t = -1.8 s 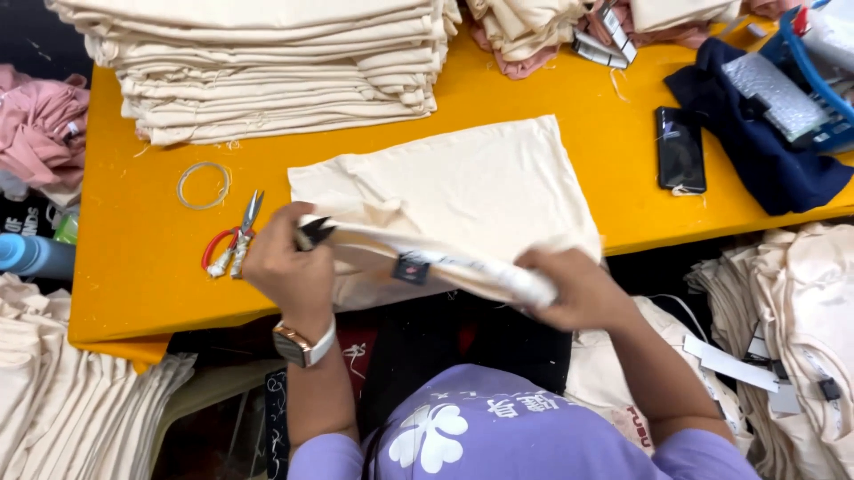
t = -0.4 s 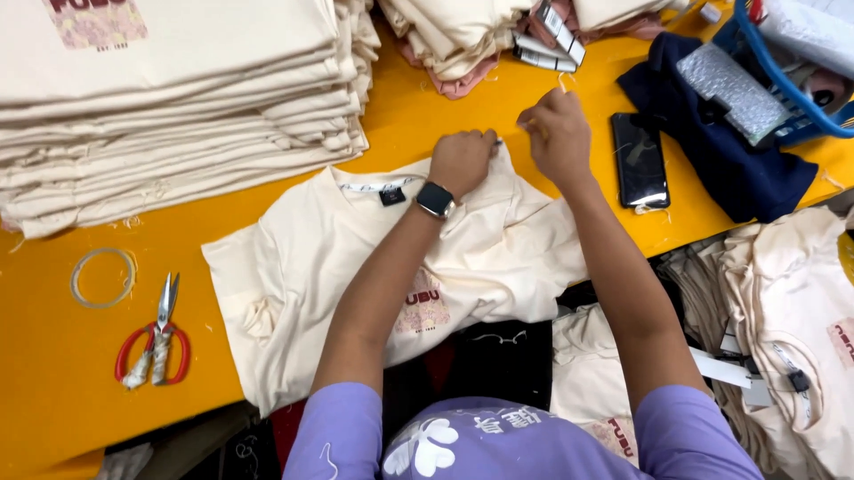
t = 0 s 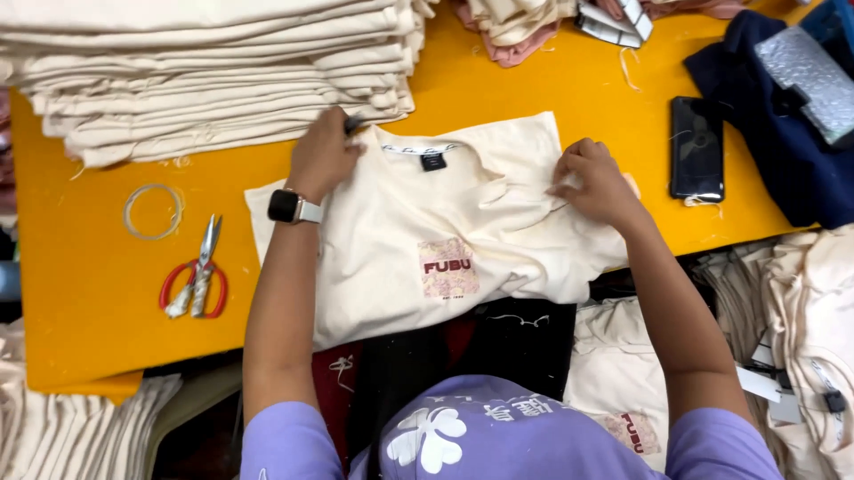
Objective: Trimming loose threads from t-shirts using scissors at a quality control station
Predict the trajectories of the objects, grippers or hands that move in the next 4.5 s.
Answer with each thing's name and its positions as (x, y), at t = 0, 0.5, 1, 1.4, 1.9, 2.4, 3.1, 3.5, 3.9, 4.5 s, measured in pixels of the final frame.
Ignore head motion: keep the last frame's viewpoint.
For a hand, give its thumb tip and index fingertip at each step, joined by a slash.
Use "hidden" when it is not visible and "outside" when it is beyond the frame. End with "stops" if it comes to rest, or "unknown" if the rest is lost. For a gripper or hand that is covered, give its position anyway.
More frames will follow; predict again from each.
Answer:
cream FUBU t-shirt: (440, 233) (436, 236) (438, 228) (438, 231) (435, 230) (435, 234) (438, 214) (446, 222) (461, 217) (454, 217)
black thread snips: (352, 124) (353, 120) (335, 121) (330, 125) (207, 190) (193, 218) stops
left hand: (361, 148)/(346, 126) (362, 136)/(350, 125) (358, 134)/(340, 121) (343, 127)/(329, 121) (209, 187)/(199, 177) (309, 226)/(320, 197) (202, 183)/(191, 173) (382, 219)/(381, 202) (423, 193)/(427, 182) (399, 266)/(394, 252)
right hand: (552, 191)/(557, 180) (501, 161)/(493, 145) (502, 114)/(498, 98) (502, 106)/(502, 98) (441, 117)/(431, 107) (368, 213)/(352, 116) (291, 248)/(308, 158) (415, 128)/(416, 111) (441, 319)/(426, 313) (453, 253)/(447, 264)

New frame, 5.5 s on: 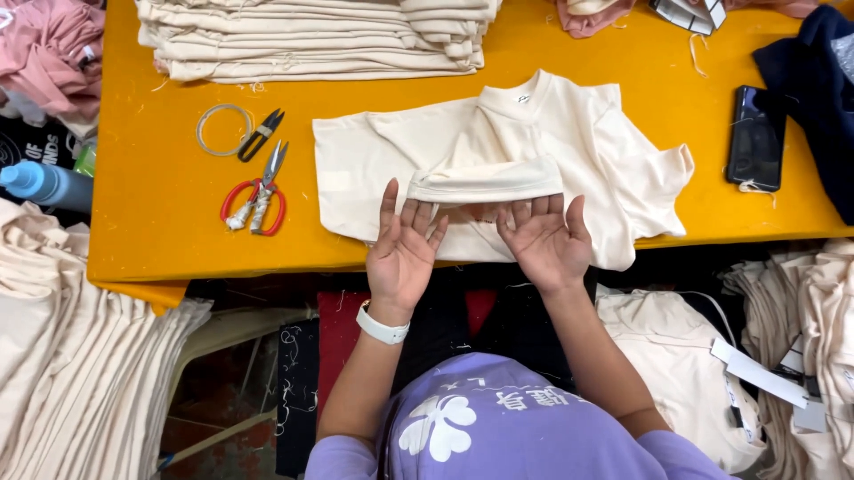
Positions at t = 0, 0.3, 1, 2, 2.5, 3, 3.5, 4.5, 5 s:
cream FUBU t-shirt: (507, 171) (512, 171) (514, 176) (511, 181) (518, 180) (521, 175) stops
red-handled scissors: (259, 195) (259, 195) (259, 195) (259, 195) (259, 195) (259, 189) (401, 224) (434, 266) (449, 258)
left hand: (397, 217)/(392, 181) (398, 223)/(389, 183) (414, 247)/(434, 228) (452, 260)/(464, 267) (457, 197)/(475, 188) (262, 212)/(237, 203) (447, 241)/(414, 210) (440, 295)/(431, 278) (446, 288)/(441, 273)
right hand: (580, 199)/(560, 185) (583, 200)/(559, 185) (613, 193)/(591, 235) (551, 229)/(513, 202) (506, 232)/(496, 195) (506, 181)/(527, 137) (483, 203)/(504, 172) (477, 228)/(488, 192) (478, 231)/(496, 193)

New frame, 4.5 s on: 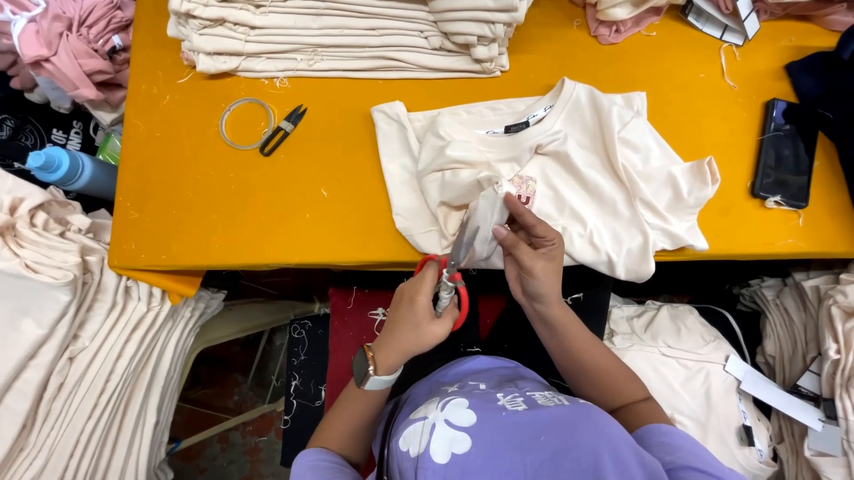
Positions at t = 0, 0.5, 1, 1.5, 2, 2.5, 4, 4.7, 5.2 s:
red-handled scissors: (451, 269) (467, 262) (472, 260) (472, 258) (465, 263) (469, 261) (476, 259) stops
left hand: (457, 299)/(448, 281) (463, 292)/(459, 277) (463, 293)/(463, 273) (466, 290)/(465, 272) (455, 294)/(456, 275) (461, 294)/(459, 274) (468, 293)/(470, 271) (468, 294)/(471, 273) (473, 293)/(479, 276)
right hand: (496, 233)/(510, 197) (497, 236)/(518, 199) (497, 237)/(518, 199) (495, 237)/(517, 199) (501, 224)/(520, 182) (497, 230)/(521, 188) (504, 229)/(528, 184) (506, 229)/(528, 190) (510, 230)/(526, 199)

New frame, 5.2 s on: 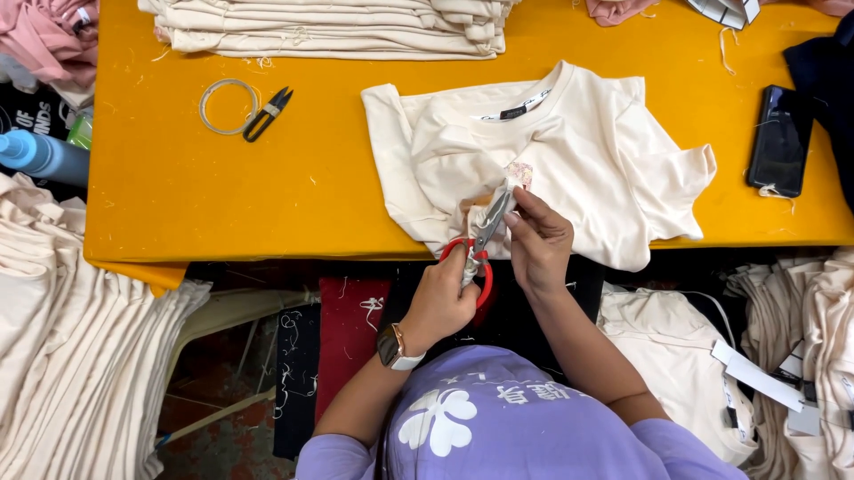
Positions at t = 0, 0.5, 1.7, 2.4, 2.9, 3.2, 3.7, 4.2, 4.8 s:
red-handled scissors: (476, 251) (481, 250) (477, 247) (478, 251) (480, 249) (434, 224) (468, 194) (473, 192) (478, 201)
left hand: (468, 284)/(474, 266) (474, 283)/(473, 265) (474, 279)/(475, 260) (471, 287)/(471, 267) (472, 280)/(480, 263) (465, 240)/(458, 216) (493, 214)/(485, 200) (490, 214)/(481, 197) (489, 221)/(479, 209)

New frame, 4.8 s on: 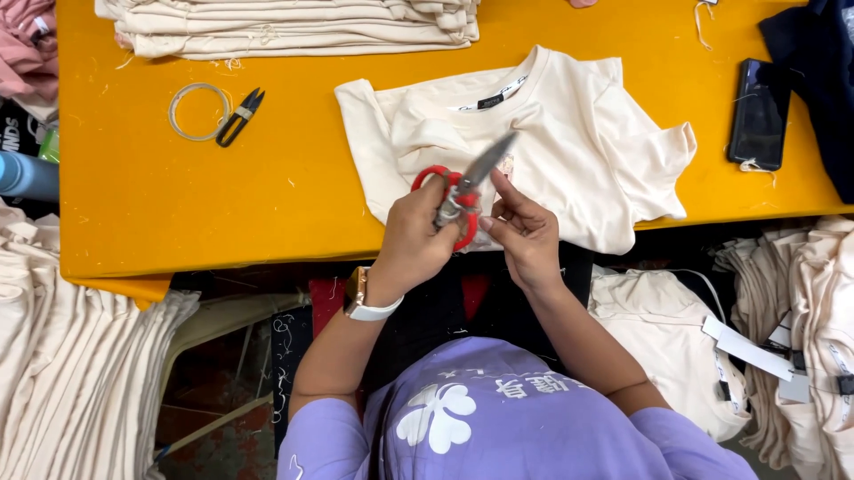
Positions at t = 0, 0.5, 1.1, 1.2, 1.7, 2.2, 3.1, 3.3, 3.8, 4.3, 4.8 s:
red-handled scissors: (459, 195) (445, 182) (418, 216) (414, 220) (412, 200) (447, 193) (413, 217) (457, 230) (423, 232) (432, 233) (440, 205)
left hand: (471, 214)/(460, 203) (461, 205)/(456, 190) (398, 242)/(406, 214) (386, 247)/(404, 215) (424, 224)/(411, 210) (476, 211)/(462, 198) (460, 214)/(440, 213) (485, 226)/(475, 219) (410, 255)/(409, 233) (420, 259)/(421, 226) (472, 209)/(454, 206)
right hand: (483, 222)/(502, 175) (484, 221)/(502, 172) (484, 217)/(502, 170) (483, 222)/(502, 175) (487, 206)/(506, 155) (510, 215)/(513, 182) (493, 210)/(501, 197) (492, 211)/(499, 199) (505, 201)/(509, 186) (501, 204)/(506, 190) (494, 205)/(500, 193)

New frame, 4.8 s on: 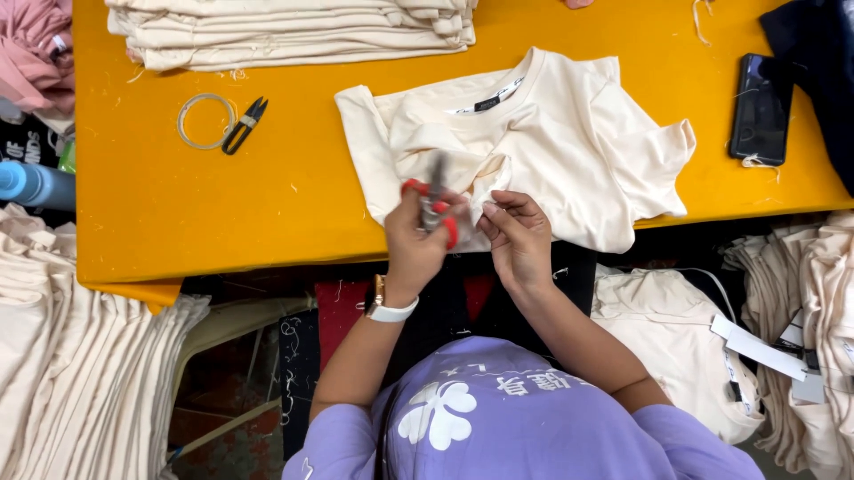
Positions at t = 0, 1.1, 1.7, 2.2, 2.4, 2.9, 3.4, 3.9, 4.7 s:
cream FUBU t-shirt: (514, 148) (493, 163) (486, 164) (471, 162) (464, 162) (463, 167) stops
red-handled scissors: (432, 207) (204, 177) (231, 212) stops
left hand: (464, 210)/(446, 208) (224, 189)/(200, 182) (588, 170)/(578, 125) (495, 102)/(501, 95) (492, 135)/(459, 106) (428, 174)/(434, 166) (434, 166)/(432, 147) (435, 184)/(438, 151) (496, 248)/(498, 213)
right hand: (489, 206)/(494, 194) (646, 148)/(643, 136) (652, 138)/(666, 132) (707, 176)/(702, 87) (599, 129)/(583, 98) (546, 196)/(526, 183) (548, 220)/(559, 208) (625, 189)/(617, 187) (665, 199)/(636, 244)

